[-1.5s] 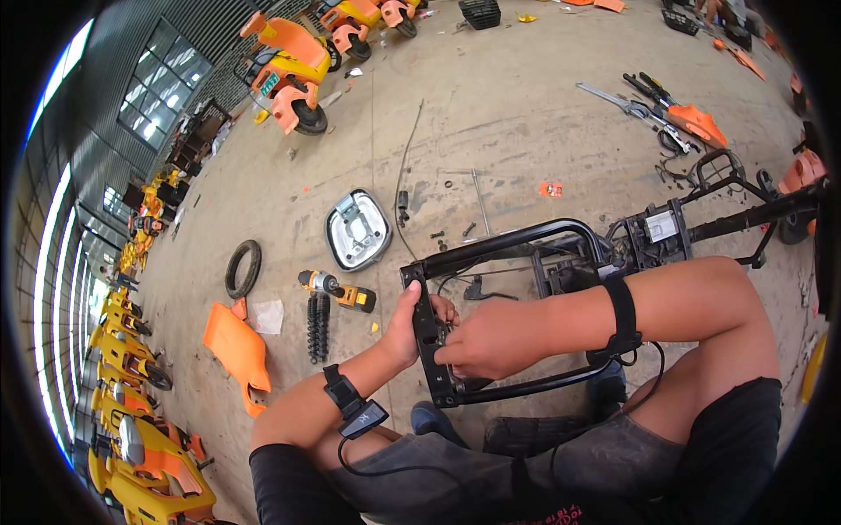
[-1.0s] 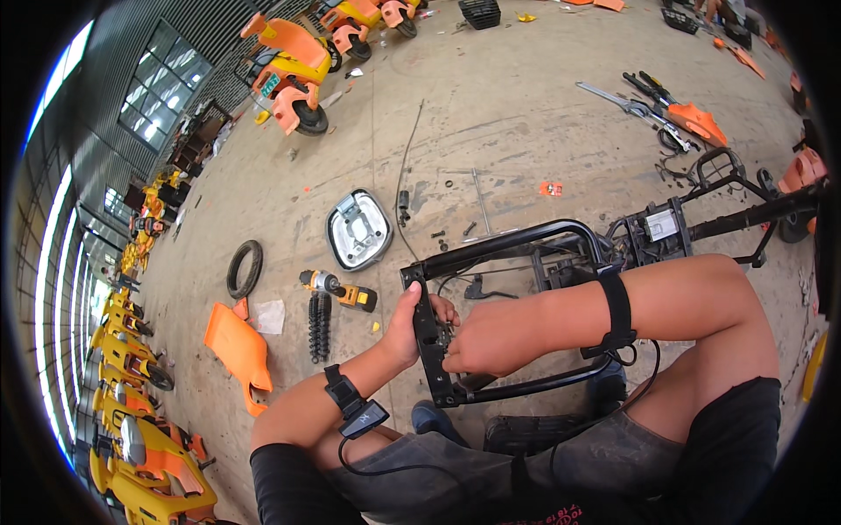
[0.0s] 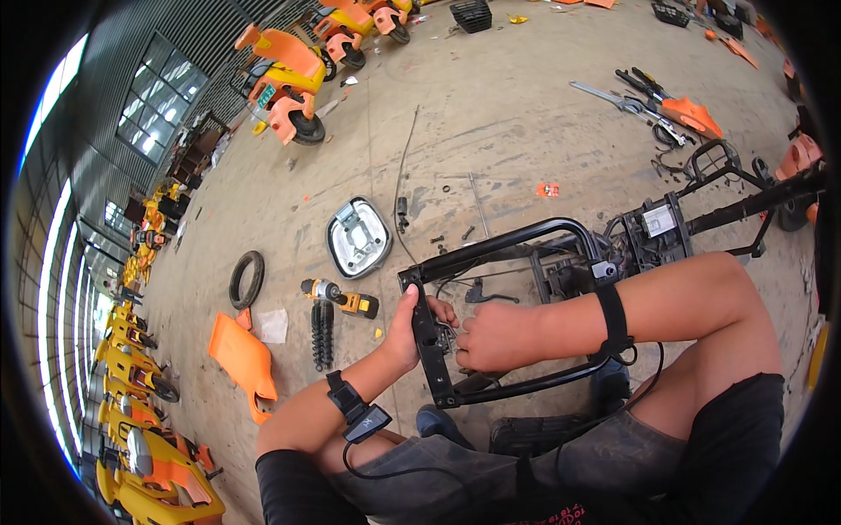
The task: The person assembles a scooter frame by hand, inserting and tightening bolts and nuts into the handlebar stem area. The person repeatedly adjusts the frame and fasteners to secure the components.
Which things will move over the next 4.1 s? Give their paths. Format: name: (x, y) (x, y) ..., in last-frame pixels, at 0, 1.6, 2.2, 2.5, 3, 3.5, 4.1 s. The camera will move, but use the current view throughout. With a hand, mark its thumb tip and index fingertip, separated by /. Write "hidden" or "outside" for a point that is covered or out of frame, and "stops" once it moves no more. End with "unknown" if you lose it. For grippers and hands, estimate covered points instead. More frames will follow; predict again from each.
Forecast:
small metal wrench: (456, 336) (436, 261) (423, 265) (433, 319) (454, 355) (457, 356) (453, 330)
left hand: (407, 283)/(439, 318) (407, 282)/(443, 313) (405, 285)/(440, 309) (409, 281)/(446, 311) (408, 282)/(440, 300) stops
right hand: (480, 357)/(480, 352) (429, 287)/(442, 298) (416, 287)/(431, 286) (425, 341)/(435, 321) (483, 415)/(483, 393) (482, 410)/(482, 389) (473, 373)/(466, 357)

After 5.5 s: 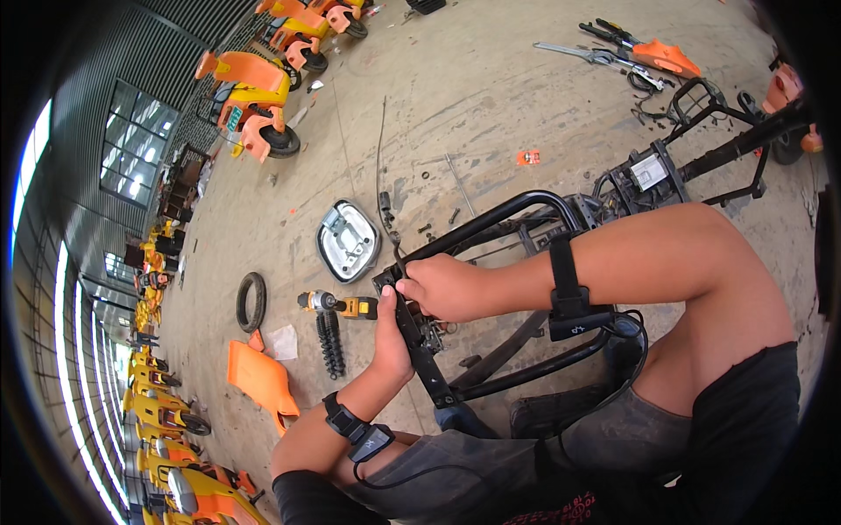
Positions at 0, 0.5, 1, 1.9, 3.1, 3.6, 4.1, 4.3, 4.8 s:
small metal wrench: (399, 261) (392, 263) (399, 269) (403, 268) (407, 280) (415, 333) (428, 344) (436, 347) (452, 341)
left hand: (386, 287)/(427, 295) (383, 285)/(428, 292) (382, 285)/(426, 288) (383, 283)/(428, 280) (397, 277)/(431, 289) stops
right hand: (397, 286)/(422, 294) (398, 285)/(416, 287) (405, 292)/(413, 297) (408, 295)/(411, 293) (393, 275)/(406, 266) (433, 361)/(434, 338) (480, 398)/(456, 373) (482, 397)/(461, 379) (495, 400)/(490, 381)

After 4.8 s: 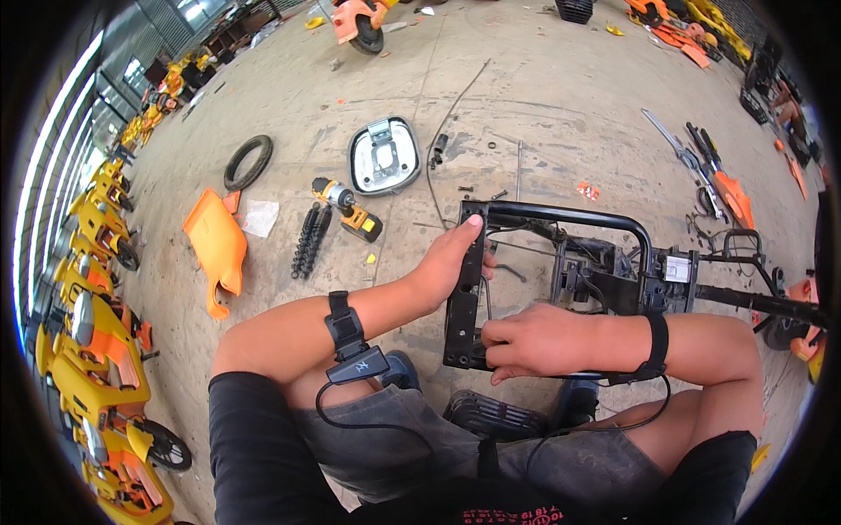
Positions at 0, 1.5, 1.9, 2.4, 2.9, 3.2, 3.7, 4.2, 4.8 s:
small metal wrench: (489, 304) (495, 203) (490, 200) (479, 213) (481, 283) (482, 301) (481, 277) (503, 215) (487, 203)
left hand: (474, 215)/(489, 246) (459, 211)/(487, 250) (459, 212)/(485, 249) (458, 214)/(483, 234) (460, 212)/(479, 254) (457, 213)/(477, 255) (458, 213)/(472, 262) (457, 210)/(485, 253) (456, 210)/(482, 243)
right hand: (500, 381)/(505, 360) (484, 224)/(490, 244) (483, 220)/(490, 240) (478, 244)/(487, 240) (497, 325)/(500, 313) (502, 338)/(503, 328) (496, 282)/(506, 272) (494, 234)/(497, 249) (478, 221)/(488, 226)

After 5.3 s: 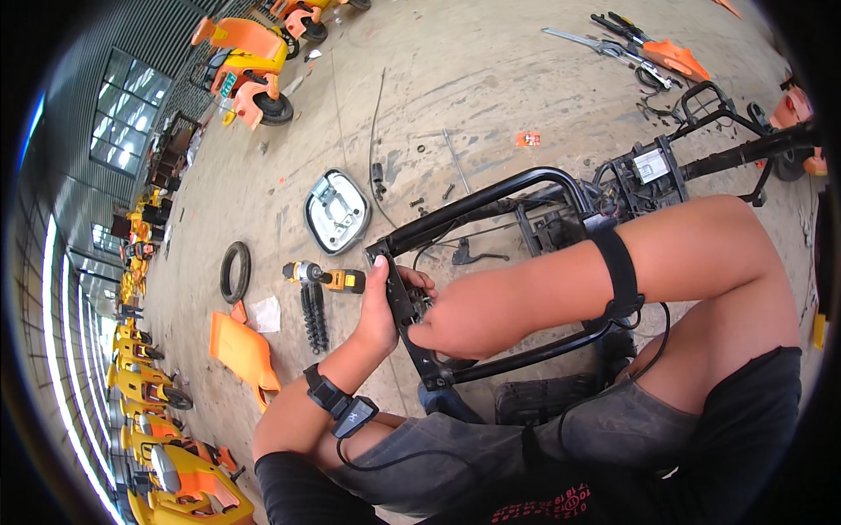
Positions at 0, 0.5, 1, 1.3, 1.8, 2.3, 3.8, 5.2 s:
small metal wrench: (423, 310) (437, 309) (397, 293) (412, 242) (389, 228) (375, 253) (413, 231) (434, 312)
left hand: (377, 254)/(418, 285) (373, 253)/(418, 285) (376, 253)/(425, 267) (373, 252)/(424, 264) (373, 255)/(426, 268) (367, 258)/(412, 258) (384, 254)/(394, 289) (382, 254)/(385, 298)
right hand: (449, 344)/(442, 327) (471, 341)/(466, 335) (416, 299)/(430, 282) (412, 264)/(435, 272) (393, 263)/(421, 264) (390, 287)/(407, 271) (411, 262)/(420, 266) (462, 346)/(457, 335)

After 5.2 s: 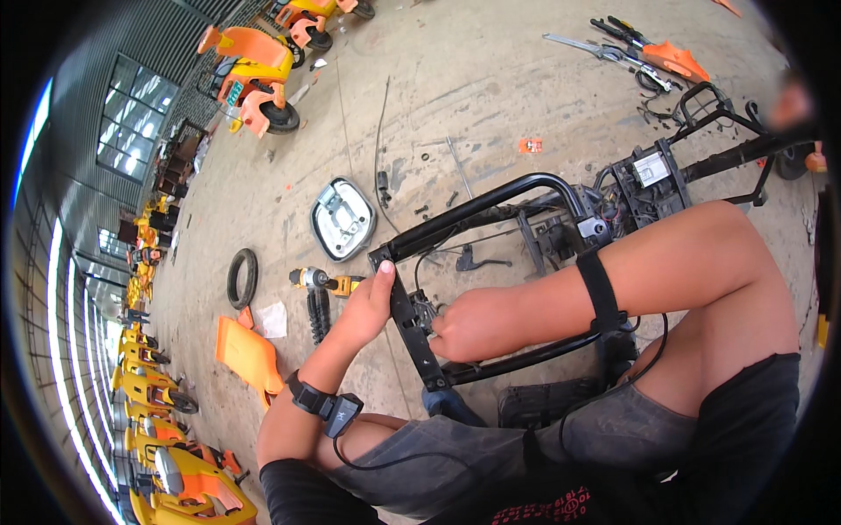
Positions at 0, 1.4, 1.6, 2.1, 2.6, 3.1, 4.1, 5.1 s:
small metal wrench: (435, 316) (394, 246) (393, 242) (434, 312) (439, 315) (420, 237) (403, 276) (434, 314)
left hand: (385, 261)/(388, 303) (387, 257)/(403, 297) (387, 257)/(404, 296) (387, 260)/(393, 300) (390, 259)/(398, 299) (392, 256)/(408, 298) (384, 256)/(407, 292) (386, 256)/(401, 299)
right hand: (462, 349)/(457, 338) (395, 272)/(419, 273) (395, 271)/(414, 268) (462, 343)/(455, 333) (470, 339)/(463, 331) (413, 258)/(425, 261) (403, 298)/(418, 288) (463, 343)/(459, 334)

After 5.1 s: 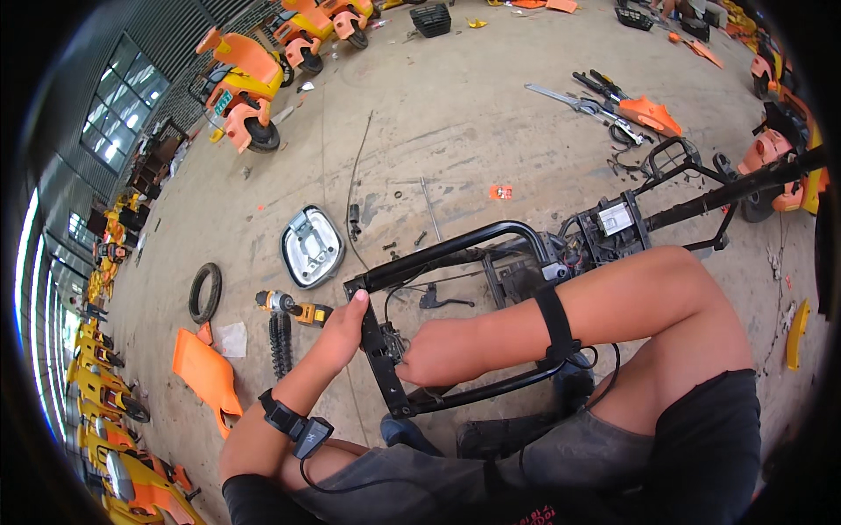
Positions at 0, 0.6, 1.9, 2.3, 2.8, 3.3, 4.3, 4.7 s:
small metal wrench: (401, 345) (402, 346) (381, 271) (374, 276) (389, 337) (395, 339) (409, 367) (408, 301)
right hand: (427, 375)/(424, 366) (429, 368)/(421, 361) (370, 295)/(393, 309) (365, 300)/(390, 308) (392, 348)/(398, 335) (429, 361)/(417, 355) (440, 384)/(437, 378) (400, 326)/(408, 321)

